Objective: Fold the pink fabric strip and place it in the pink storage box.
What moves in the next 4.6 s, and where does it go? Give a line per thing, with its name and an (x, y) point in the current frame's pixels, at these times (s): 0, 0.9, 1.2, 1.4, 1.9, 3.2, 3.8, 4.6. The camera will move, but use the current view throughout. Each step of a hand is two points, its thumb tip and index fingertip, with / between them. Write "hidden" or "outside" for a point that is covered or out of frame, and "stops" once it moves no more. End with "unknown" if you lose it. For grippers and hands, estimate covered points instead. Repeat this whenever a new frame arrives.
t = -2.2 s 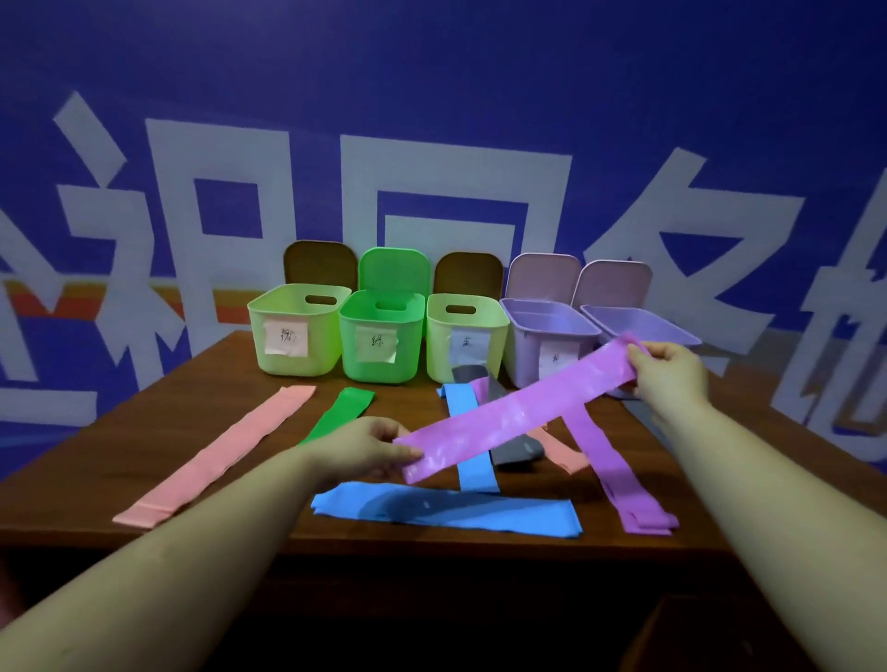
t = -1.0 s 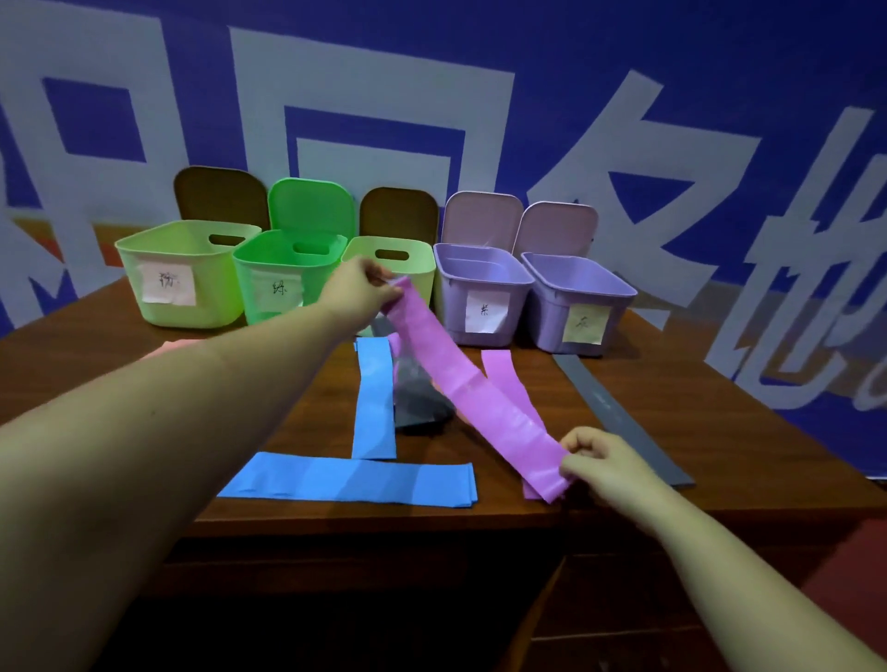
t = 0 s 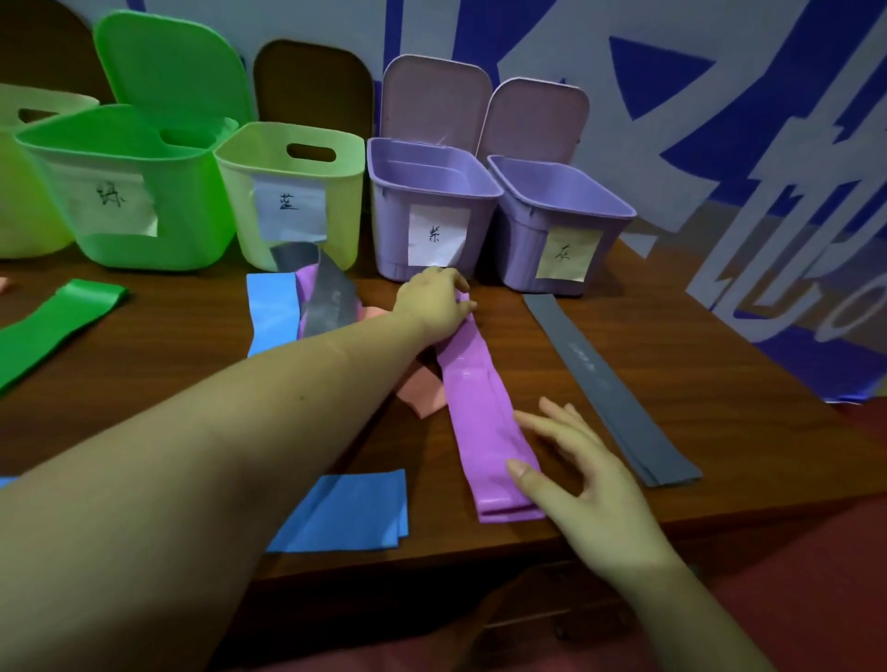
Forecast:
gray fabric strip: (330, 298) (330, 298) (330, 298) (330, 298) (320, 308) (153, 229) (226, 161) (192, 309)
left hand: (473, 301)/(462, 290) (354, 399)/(360, 364) (229, 402)/(242, 367) (255, 420)/(268, 379) (304, 383)/(309, 354) (89, 229)/(103, 221) (86, 280)/(51, 293) outside
right hand: (503, 472)/(508, 417) (489, 441)/(487, 430) (348, 411)/(351, 382) (325, 406)/(327, 362) (322, 362)/(324, 361) outside outside (414, 302)/(403, 287)

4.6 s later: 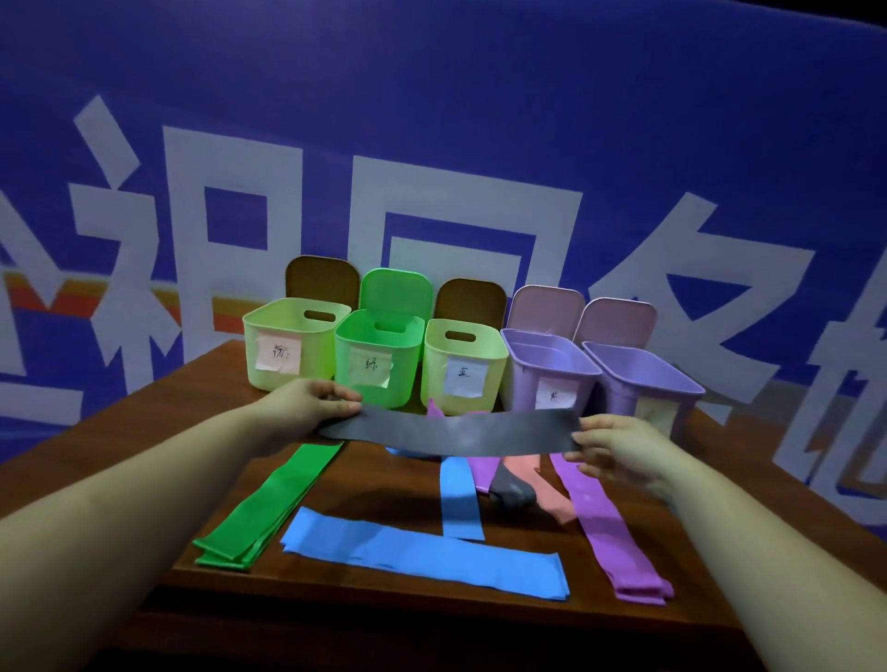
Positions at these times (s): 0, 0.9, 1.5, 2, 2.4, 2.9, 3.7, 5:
gray fabric strip: (450, 432) (683, 491) (693, 507) (701, 531) (691, 516) stops
blue fabric strip: (457, 479) (457, 479) (457, 479) (457, 479) (457, 479) (457, 479) (446, 464) (423, 429)
left hand: (361, 407)/(364, 403) (581, 419)/(590, 413) (632, 414)/(623, 410) (667, 470)/(640, 440) (673, 494)/(661, 453) (471, 488)/(471, 465) (438, 513)/(427, 481) (366, 443)/(338, 448)
right hand: (573, 439)/(569, 430) (802, 574)/(826, 585) (786, 601)/(779, 604) (749, 574)/(751, 538) (746, 563)/(743, 553) (568, 533)/(583, 506) (472, 499)/(482, 490) (530, 400)/(535, 398)

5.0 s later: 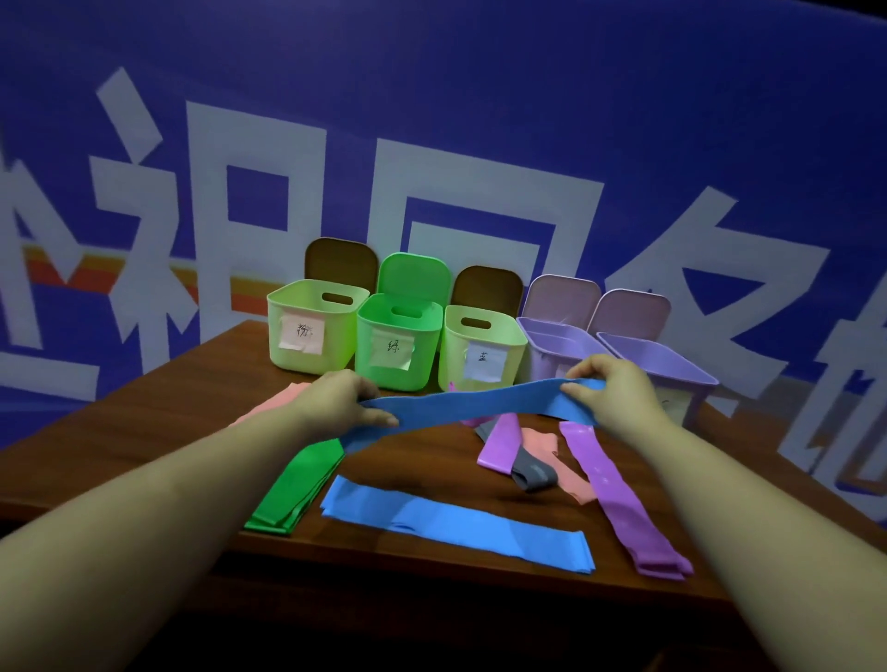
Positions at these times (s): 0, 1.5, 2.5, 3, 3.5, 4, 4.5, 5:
blue fabric strip: (464, 405) (456, 524) (465, 527) stops
purple fabric strip: (503, 436) (503, 436) (500, 414) (495, 411) (495, 405) (491, 420) (503, 394) (436, 425)
left hand: (400, 419)/(374, 422) (378, 487)/(375, 465) (490, 457)/(486, 453) (490, 431)/(489, 429) (506, 421)/(496, 404) (490, 422)/(491, 418) (462, 424)/(449, 437) (379, 441)/(350, 457)
right hand: (561, 382)/(567, 380) (546, 530)/(551, 515) (496, 453)/(497, 455) (496, 448)/(502, 442) (507, 412)/(510, 414) (527, 357)/(530, 366) (601, 320)/(595, 329) (549, 367)/(544, 374)

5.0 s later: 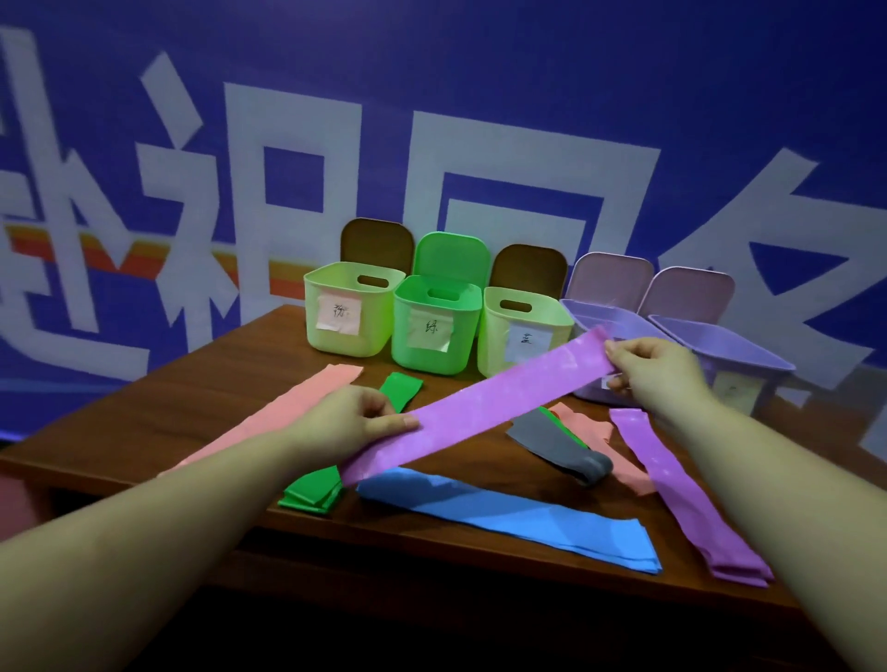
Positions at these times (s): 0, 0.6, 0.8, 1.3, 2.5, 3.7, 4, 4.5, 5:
purple fabric strip: (482, 405) (565, 438) (601, 460) (637, 456) (688, 495) stops
gray fabric strip: (561, 448) (561, 448) (561, 448) (561, 448) (561, 448) (579, 449) (570, 426) (499, 460) (507, 473)
left hand: (422, 420)/(391, 436) (450, 429)/(452, 429) (477, 406)/(484, 399) (549, 337)/(541, 333) (682, 423)/(666, 399) (566, 453)/(557, 433) (537, 416)/(515, 403) (428, 447)/(415, 429) (411, 450)/(397, 437)
right hand: (608, 343)/(601, 351) (705, 449)/(693, 441) (738, 505)/(719, 472) (729, 536)/(742, 528) (730, 529)/(711, 471) (580, 440)/(589, 429) (592, 427)/(593, 412) (563, 459)/(557, 441) (574, 481)/(576, 471)

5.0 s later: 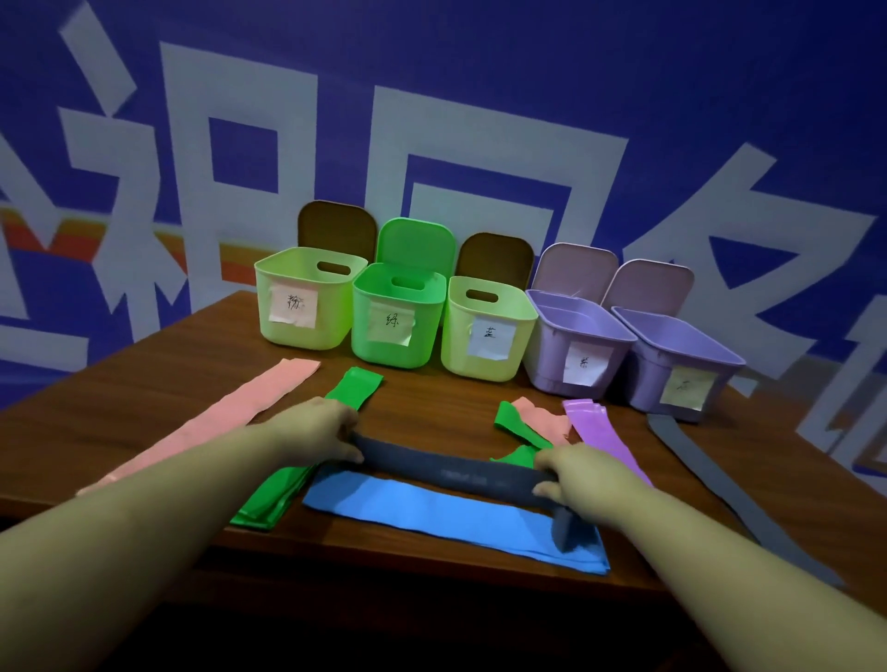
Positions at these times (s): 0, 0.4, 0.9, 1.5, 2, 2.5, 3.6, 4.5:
gray fabric strip: (464, 475) (499, 452) (671, 464) (750, 467) (764, 498) (720, 466) stops
green fabric strip: (520, 436) (520, 436) (520, 436) (520, 436) (520, 436) (520, 436) (526, 451) (484, 363)
left hand: (365, 453)/(350, 440) (387, 403)/(372, 406) (543, 389)/(542, 386) (653, 377)/(650, 364) (709, 444)/(684, 433) (639, 449)/(631, 432) (511, 470)/(512, 466) (474, 301)/(478, 306)
right hand: (530, 483)/(533, 471) (584, 483)/(595, 481) (750, 529)/(764, 520) (796, 553)/(807, 545) (793, 544)/(781, 513) (738, 510)/(731, 488) (549, 441)/(553, 444) (491, 412)/(487, 405)

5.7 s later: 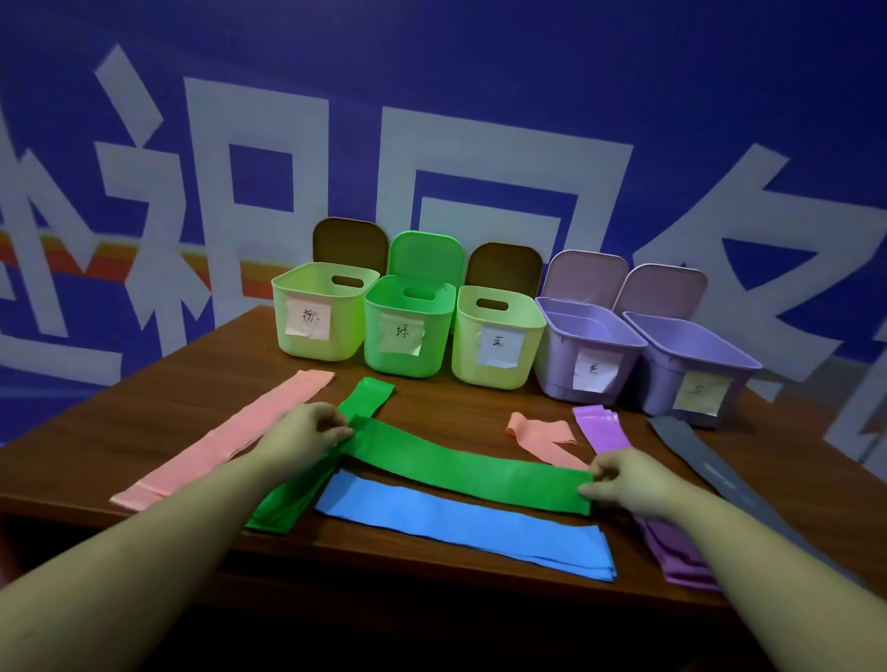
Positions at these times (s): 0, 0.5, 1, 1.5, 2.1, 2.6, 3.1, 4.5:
green fabric strip: (464, 471) (413, 427) (356, 433) (333, 426) (332, 444) (331, 452) (346, 428) (346, 428)
pink fabric strip: (546, 441) (546, 441) (546, 441) (546, 441) (546, 441) (546, 441) (543, 426) (634, 404)
left hand: (353, 429)/(347, 429) (287, 453)/(278, 458) (244, 489)/(225, 500) (255, 492)/(253, 454) (355, 420)/(357, 397) (354, 432)/(355, 405) (457, 432)/(476, 417) (582, 430)/(574, 411)
right hand: (579, 495)/(593, 492) (528, 395)/(529, 393) (460, 359)/(467, 356) (406, 327)/(409, 324) (379, 353)/(380, 349) (364, 391)/(370, 372) (540, 443)/(545, 429) (595, 413)/(592, 410)

